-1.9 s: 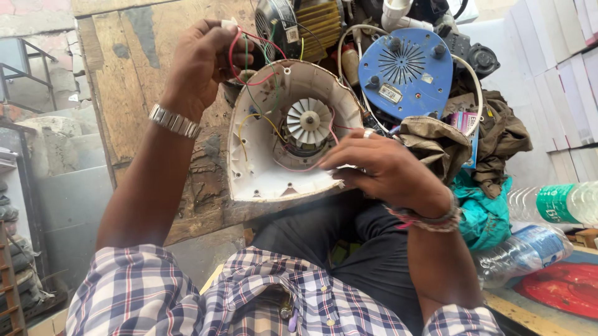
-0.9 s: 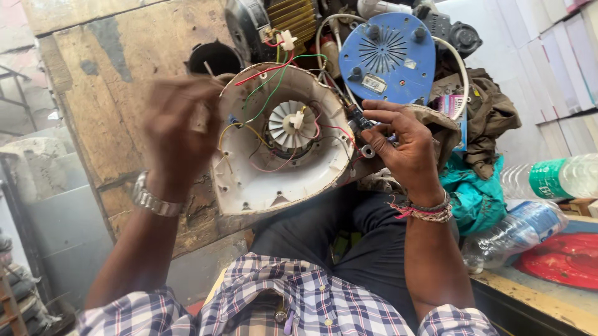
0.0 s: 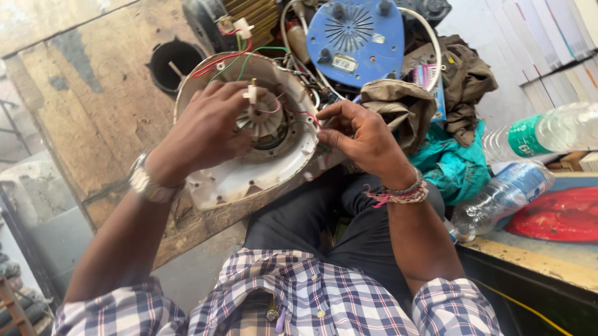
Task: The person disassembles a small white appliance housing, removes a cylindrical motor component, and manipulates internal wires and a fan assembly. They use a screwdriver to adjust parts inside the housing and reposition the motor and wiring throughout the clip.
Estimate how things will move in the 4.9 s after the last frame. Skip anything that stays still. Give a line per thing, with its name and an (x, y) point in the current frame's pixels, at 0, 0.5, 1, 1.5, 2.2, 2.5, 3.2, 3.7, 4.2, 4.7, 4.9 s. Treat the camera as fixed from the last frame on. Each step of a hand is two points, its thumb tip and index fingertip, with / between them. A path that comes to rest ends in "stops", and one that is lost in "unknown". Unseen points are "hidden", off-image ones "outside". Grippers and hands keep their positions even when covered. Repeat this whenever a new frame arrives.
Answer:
white appliance housing with motor and fan: (248, 133) (251, 133) (248, 128) (240, 124) (237, 120) (239, 124) (270, 169) (281, 172) (274, 169) (253, 131) (240, 120)
bunch of coloured wires with white connectors: (232, 53) (234, 53) (230, 52) (203, 12) (211, 30) (208, 40) (246, 81) (252, 78) (247, 76) (236, 43) (213, 37)
red wire with white connector: (308, 116) (314, 130) (314, 134) (320, 162) (313, 167) (309, 154) hidden hidden hidden hidden (305, 130)
left hand: (249, 132)/(263, 95) (237, 111)/(234, 85) (281, 134)/(262, 116) (242, 43)/(225, 67) (201, 33)/(192, 30) (198, 41)/(194, 43) (263, 106)/(258, 92) (268, 103)/(262, 90) (265, 102)/(258, 93) (239, 42)/(227, 47) (220, 35)/(208, 34)
right hand: (321, 136)/(321, 121) (321, 142)/(316, 128) (317, 154)/(313, 144) (308, 151)/(303, 140) (311, 166)/(312, 155) (315, 151)/(319, 144) (308, 133)/(309, 121) (285, 158)/(305, 110) (279, 151)/(302, 99) (294, 129)/(298, 106) (318, 108)/(321, 100)

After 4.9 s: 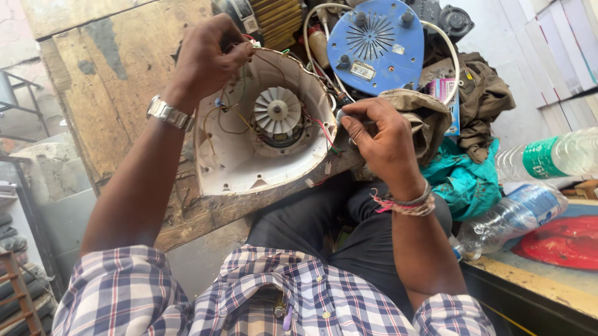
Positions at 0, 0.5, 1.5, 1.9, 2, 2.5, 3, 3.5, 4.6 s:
black plastic cylinder: (182, 51) (182, 51) (182, 51) (182, 51) (182, 51) (195, 64) (150, 37) outside (271, 91)
bunch of coloured wires with white connectors: (245, 45) (228, 43) (242, 39) stops
red wire with white connector: (327, 138) (328, 161) (325, 188) (313, 159) (312, 175) stops
left hand: (252, 43)/(241, 41) (212, 45)/(204, 34) (291, 164)/(299, 156) (294, 210)/(302, 197) (241, 126)/(232, 127) (208, 85)/(194, 52) (158, 33)/(138, 32) outside (258, 124)/(240, 90)
right hand: (341, 118)/(344, 110) (329, 169)/(327, 162) (332, 187)/(326, 183) (333, 194)/(335, 184) (349, 174)/(350, 162) (353, 147)/(357, 133) (352, 148)/(355, 134) (352, 150)/(352, 134) (355, 143)/(359, 127)

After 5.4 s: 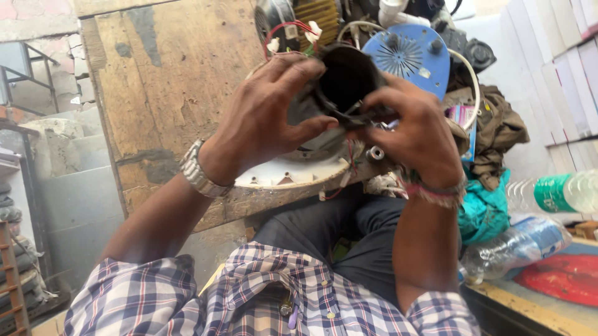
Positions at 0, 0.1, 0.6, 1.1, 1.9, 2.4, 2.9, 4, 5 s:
black plastic cylinder: (335, 98) (339, 101) (337, 118) (352, 118) (355, 131) (361, 127) (335, 111) (327, 113) (324, 122)
bunch of coloured wires with white connectors: (294, 37) (294, 37) (295, 42) (293, 47) (296, 41) (273, 48) (278, 46) (288, 45) (290, 45)
left hand: (325, 124)/(315, 74) (307, 107)/(302, 68) (269, 106)/(273, 92) (270, 110)/(269, 99) (279, 96)/(287, 82) (269, 101)/(258, 85) (275, 103)/(273, 99) (271, 107)/(259, 121) (273, 108)/(274, 106)
right hand: (348, 132)/(360, 101) (359, 139)/(376, 117) (381, 149)/(377, 129) (403, 150)/(394, 131) (406, 157)/(393, 133) (407, 153)/(400, 130) (378, 155)/(381, 124) (366, 151)/(362, 132) (364, 156)/(359, 138)

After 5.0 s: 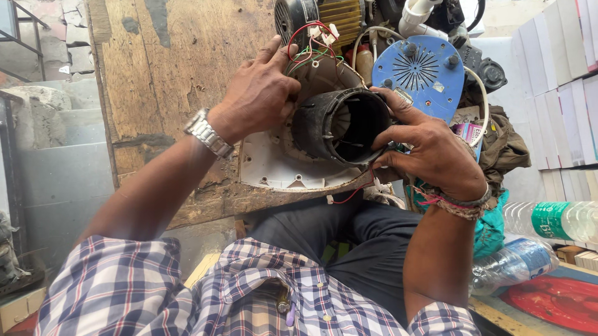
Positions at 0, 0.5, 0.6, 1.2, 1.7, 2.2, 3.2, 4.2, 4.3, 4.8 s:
white appliance housing with motor and fan: (304, 131) (304, 131) (304, 131) (304, 131) (304, 131) (304, 131) (303, 134) (301, 147) stops
black plastic cylinder: (342, 127) (345, 123) (345, 126) (342, 123) (342, 124) (331, 127) (324, 131) (315, 148) (316, 145) (317, 141)
bunch of coloured wires with white connectors: (313, 44) (316, 42) (317, 44) (317, 45) (325, 44) (328, 48) (319, 66) stops
left hand: (288, 106)/(289, 103) (294, 98)/(282, 110) (298, 99)/(292, 109) (289, 96)/(286, 107) (298, 93)/(290, 96) (290, 103)/(291, 101) (312, 166)/(332, 90) (307, 186)/(329, 131) (314, 185)/(331, 127) (319, 182)/(339, 114)
right hand: (378, 166)/(375, 147) (387, 161)/(380, 143) (384, 165)/(378, 144) (345, 166)/(371, 150) (344, 166)/(368, 149) (319, 171)/(343, 130) (360, 137)/(357, 118) (358, 163)/(356, 139) (360, 161)/(358, 139) (369, 142)/(361, 135)

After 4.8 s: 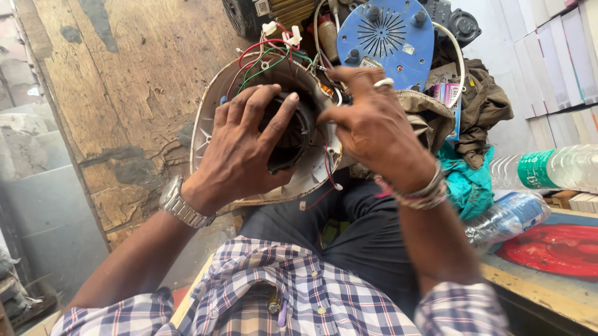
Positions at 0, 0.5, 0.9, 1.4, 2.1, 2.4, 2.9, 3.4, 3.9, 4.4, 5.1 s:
black-handled screwdriver: (360, 100) (360, 100) (360, 100) (354, 96) (471, 107) (349, 133) (338, 114) (336, 134) (340, 140) (381, 158) (336, 88)
left hand: (291, 170)/(296, 96) (284, 172)/(287, 105) (280, 166)/(271, 92) (283, 164)/(274, 88) (297, 168)/(294, 91) (297, 171)/(294, 93) (290, 171)/(291, 100) (294, 175)/(290, 103) (279, 175)/(293, 103) (288, 177)/(299, 105) (285, 174)/(300, 99)
right hand: (334, 121)/(324, 114) (364, 115)/(361, 106) (331, 128)/(332, 122) (361, 101)/(362, 91) (478, 114)/(572, 94) (335, 140)/(360, 111) (332, 123)/(356, 99) (326, 145)/(356, 139) (337, 155)/(361, 151) (384, 185)/(424, 179) (357, 118)/(358, 109)

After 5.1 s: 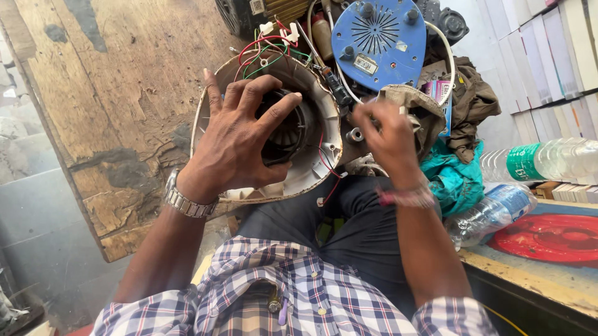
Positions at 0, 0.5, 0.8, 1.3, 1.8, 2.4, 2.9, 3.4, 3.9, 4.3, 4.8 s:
black plastic cylinder: (278, 126) (278, 124) (280, 124) (280, 125) (280, 126) (282, 113) (279, 109) (277, 114) (276, 120) (279, 127) (281, 132)
red wire with white connector: (332, 171) (334, 170) (333, 166) (331, 120) (340, 143) stops
left hand: (285, 172)/(299, 97) (286, 171)/(299, 97) (284, 171)/(298, 96) (288, 173)/(300, 95) (290, 173)/(301, 97) (299, 160)/(295, 78) (294, 156)/(292, 72) (288, 161)/(288, 79) (290, 167)/(292, 87) (284, 173)/(294, 99) (287, 181)/(304, 113)
right hand: (353, 115)/(354, 107) (344, 205)/(352, 187) (329, 191)/(348, 170) (328, 120)/(341, 114) (332, 106)/(335, 105) (322, 102)/(327, 94) (337, 83)/(332, 80) (311, 77)/(313, 77) (299, 68)/(300, 62) (295, 68)/(303, 66) (283, 71)/(292, 65)

